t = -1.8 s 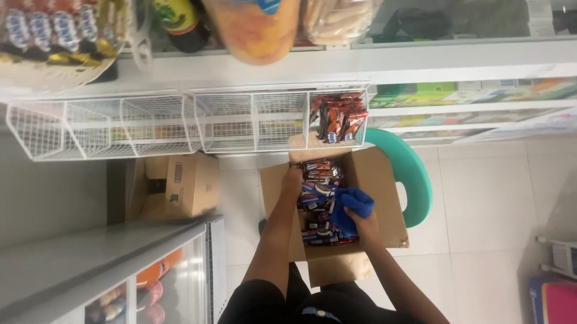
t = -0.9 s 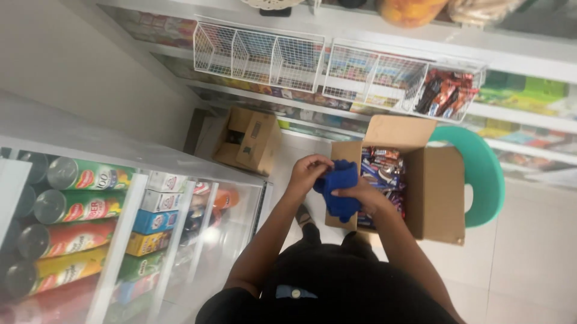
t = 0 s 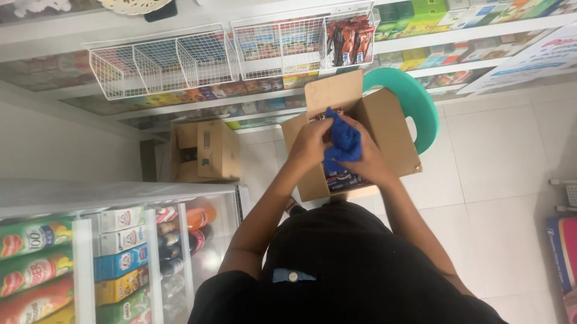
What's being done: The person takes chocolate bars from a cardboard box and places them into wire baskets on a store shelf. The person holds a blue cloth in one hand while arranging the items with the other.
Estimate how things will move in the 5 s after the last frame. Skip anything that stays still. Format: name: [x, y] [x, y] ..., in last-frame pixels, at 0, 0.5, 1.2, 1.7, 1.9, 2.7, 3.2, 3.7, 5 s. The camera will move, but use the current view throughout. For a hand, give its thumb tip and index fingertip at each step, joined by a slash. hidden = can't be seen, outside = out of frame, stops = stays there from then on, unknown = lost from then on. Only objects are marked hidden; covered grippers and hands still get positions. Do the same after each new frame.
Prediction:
blue cloth: [343, 141] [363, 132] [360, 123] [398, 114] [402, 116] [369, 122] [367, 112] [395, 91] [347, 100]
red-brown chocolate bar: [326, 144] [347, 125] [339, 115] [343, 58] [331, 44] [337, 50] [349, 99] [354, 89] hidden
left hand: [334, 147]/[335, 127] [362, 122]/[357, 117] [328, 108]/[325, 115] [342, 49]/[336, 51] [330, 36]/[326, 35] [332, 42]/[333, 40] [342, 117]/[333, 102] [352, 99]/[349, 78] [312, 69]/[309, 57]
right hand: [329, 161]/[340, 120] [352, 141]/[364, 115] [352, 128]/[358, 112] [399, 109]/[402, 102] [401, 111]/[404, 105] [365, 120]/[375, 114] [358, 111]/[369, 95] [384, 90]/[401, 72] [340, 100]/[348, 87]

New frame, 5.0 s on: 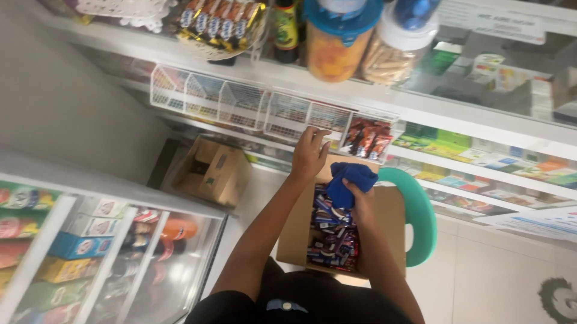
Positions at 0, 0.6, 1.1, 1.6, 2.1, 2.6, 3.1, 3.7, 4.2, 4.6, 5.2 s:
blue cloth: [350, 183] [271, 126] [262, 123] [268, 118] [270, 109] [261, 112] [239, 109] [223, 103] [226, 109] [270, 144] [362, 268]
black smartphone: [224, 60] hidden hidden hidden [238, 81] [231, 88] [203, 85] [206, 62] [204, 45] stops
left hand: [328, 144]/[329, 133] [254, 77]/[217, 67] [259, 71]/[229, 72] [266, 69]/[231, 66] [251, 95]/[214, 74] [240, 107]/[208, 85] [213, 108]/[177, 90] [214, 75]/[185, 64] [204, 71]/[167, 62] [240, 149]/[244, 135] [309, 248]/[308, 247]
right hand: [343, 180]/[357, 172] [258, 126]/[280, 116] [248, 120]/[271, 112] [253, 114]/[274, 108] [258, 105]/[278, 101] [250, 106]/[270, 101] [227, 103]/[246, 97] [208, 99]/[230, 91] [212, 104]/[232, 97] [261, 142]/[279, 135] [356, 267]/[371, 268]

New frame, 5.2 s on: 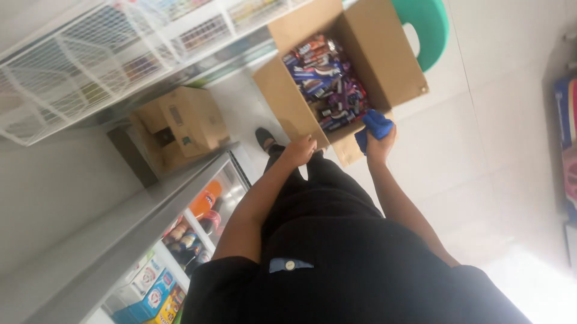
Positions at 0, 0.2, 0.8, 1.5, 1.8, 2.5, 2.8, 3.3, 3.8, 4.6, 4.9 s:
blue cloth: [373, 128] [376, 127] [358, 94] [361, 94] [348, 102] [342, 122] [322, 129] [335, 164] [397, 131] [444, 79] [433, 68]
red-brown chocolate bar: hidden hidden hidden [328, 70] [326, 81] [316, 128] [292, 122] [313, 145] [353, 136] [402, 85] [377, 72]
left hand: [313, 148]/[312, 148] [317, 122]/[318, 118] [327, 68]/[327, 54] [334, 80]/[327, 77] [338, 119]/[344, 102] [340, 141]/[331, 128] [293, 123]/[292, 112] [322, 151]/[318, 138] [360, 136]/[349, 130] [390, 97]/[395, 77] [370, 88]/[365, 65]
right hand: [368, 131]/[382, 121] [370, 131]/[385, 121] [349, 99]/[364, 84] [354, 95]/[369, 84] [336, 101]/[350, 85] [334, 115]/[344, 102] [303, 142]/[320, 116] [322, 174]/[329, 152] [386, 142]/[398, 111] [436, 76]/[457, 65] [414, 58]/[443, 48]

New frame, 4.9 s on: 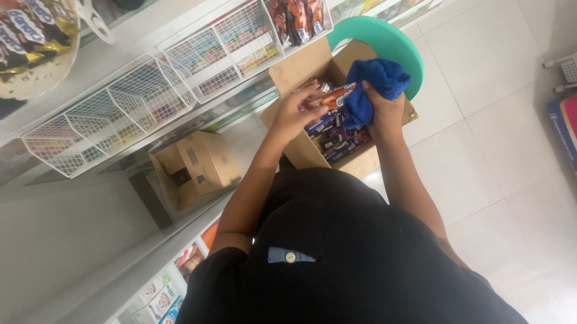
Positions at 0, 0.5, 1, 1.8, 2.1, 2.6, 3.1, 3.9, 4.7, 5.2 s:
blue cloth: [374, 87] [336, 69] [299, 45] [388, 94] [377, 115] [381, 127] [375, 126] [375, 131] [400, 95] [379, 95]
red-brown chocolate bar: [331, 96] [275, 12] [272, 10] hidden hidden hidden hidden hidden hidden hidden
red-brown chocolate bar: hidden hidden hidden hidden hidden [314, 104] [316, 110] [342, 111] [372, 88] [375, 56]
left hand: [327, 110]/[321, 93] [274, 17]/[272, 6] [269, 11]/[270, 6] [313, 115]/[315, 109] [326, 116]/[319, 108] [316, 115]/[315, 109] [327, 117]/[322, 109] [344, 119]/[349, 104] [378, 97]/[384, 85] [367, 80]/[373, 67]
right hand: [356, 81]/[378, 71] [330, 65]/[341, 60] [291, 50]/[301, 34] [383, 87]/[399, 91] [370, 109]/[387, 114] [375, 119]/[389, 126] [370, 120]/[381, 125] [371, 125]/[381, 129] [387, 91]/[408, 76] [366, 114]/[378, 84]

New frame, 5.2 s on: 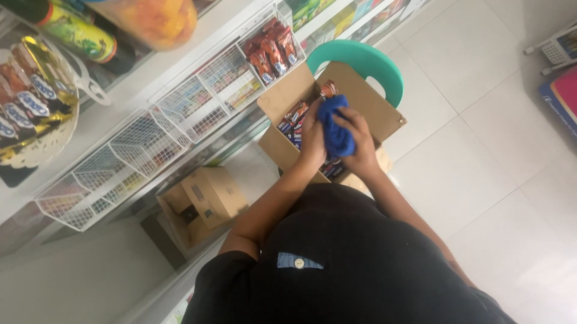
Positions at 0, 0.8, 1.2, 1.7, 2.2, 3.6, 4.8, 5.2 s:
blue cloth: [335, 126] [314, 133] [306, 129] [309, 92] [265, 83] [346, 131] [337, 105] [339, 101]
red-brown chocolate bar: [327, 91] [300, 108] [292, 105] [246, 44] [248, 49] hidden hidden hidden
red-brown chocolate bar: hidden hidden hidden hidden hidden [306, 118] [319, 99] [317, 104]
left hand: [325, 112]/[328, 101] [294, 104]/[303, 102] [297, 109]/[293, 104] [244, 44]/[243, 45] [250, 52]/[247, 44] [311, 130]/[308, 127] [323, 111]/[319, 105] [321, 116]/[321, 103]
right hand: [327, 145]/[333, 117] [298, 139]/[310, 116] [294, 136]/[302, 118] [302, 93]/[313, 81] [268, 98]/[261, 71] [338, 128]/[351, 127] [325, 89]/[332, 90] [331, 101]/[339, 91]

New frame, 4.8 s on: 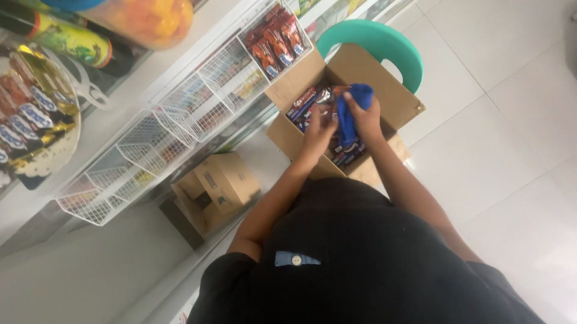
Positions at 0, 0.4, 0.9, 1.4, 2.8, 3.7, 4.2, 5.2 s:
blue cloth: [353, 110] [357, 107] [365, 108] [356, 116] [287, 58] [297, 54] [354, 76] [362, 133]
red-brown chocolate bar: [334, 101] [332, 105] [334, 102] [331, 94] [301, 18] [290, 11] [293, 29] [293, 29]
left hand: [339, 116]/[334, 108] [335, 122]/[336, 108] [346, 121]/[341, 102] [333, 106]/[327, 98] [283, 7]/[275, 15] [265, 29]/[270, 11] [304, 85]/[311, 77] [320, 112]/[317, 117]
right hand: [341, 93]/[349, 94] [348, 108]/[357, 95] [369, 103]/[374, 95] [350, 109]/[362, 104] [267, 63]/[285, 43] [284, 60]/[299, 43] [347, 76]/[365, 68] [355, 128]/[369, 129]

